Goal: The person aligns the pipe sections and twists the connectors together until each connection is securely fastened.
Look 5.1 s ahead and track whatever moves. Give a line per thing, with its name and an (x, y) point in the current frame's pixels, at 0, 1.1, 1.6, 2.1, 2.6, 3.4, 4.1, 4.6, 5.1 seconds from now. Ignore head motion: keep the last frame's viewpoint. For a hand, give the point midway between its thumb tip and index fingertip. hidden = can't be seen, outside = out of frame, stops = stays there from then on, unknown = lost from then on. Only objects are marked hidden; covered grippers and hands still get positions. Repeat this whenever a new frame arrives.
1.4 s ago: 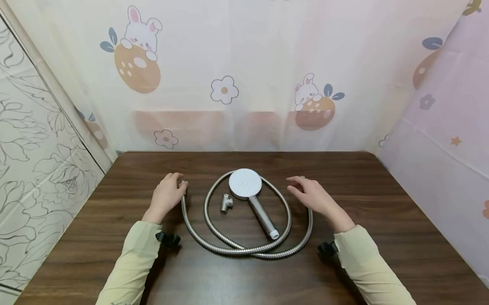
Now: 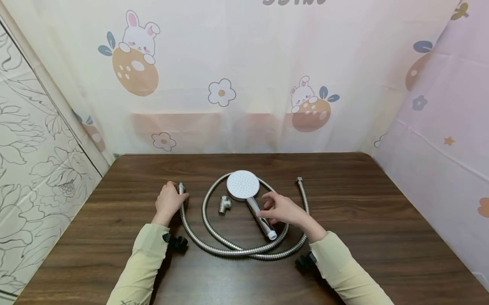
chrome handheld shower head: (250, 197) (250, 198) (248, 197) (246, 196) (243, 189) (242, 180) (242, 172) (242, 169) (240, 165)
flexible metal shower hose: (240, 253) (240, 254) (241, 256) (240, 257) (240, 259) (241, 263) (240, 266) (238, 268) (237, 269)
left hand: (187, 190) (186, 186) (191, 185) (194, 187) (198, 187) (204, 184) (209, 182) (212, 183) (213, 187)
right hand: (267, 207) (261, 215) (257, 215) (256, 214) (255, 209) (252, 201) (250, 193) (249, 190) (246, 185)

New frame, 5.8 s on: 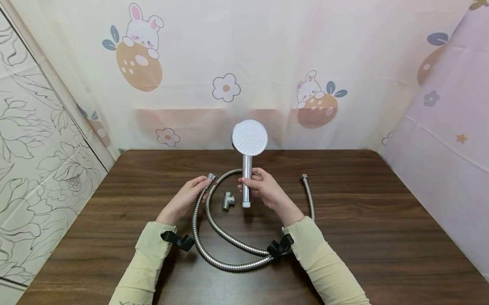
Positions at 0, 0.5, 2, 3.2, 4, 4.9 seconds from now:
chrome handheld shower head: (248, 157) (248, 155) (255, 145) (254, 137) (257, 134) (259, 135)
left hand: (220, 183) (223, 183) (229, 185) (232, 184) stops
right hand: (251, 176) (250, 175) (251, 163) (250, 153) stops

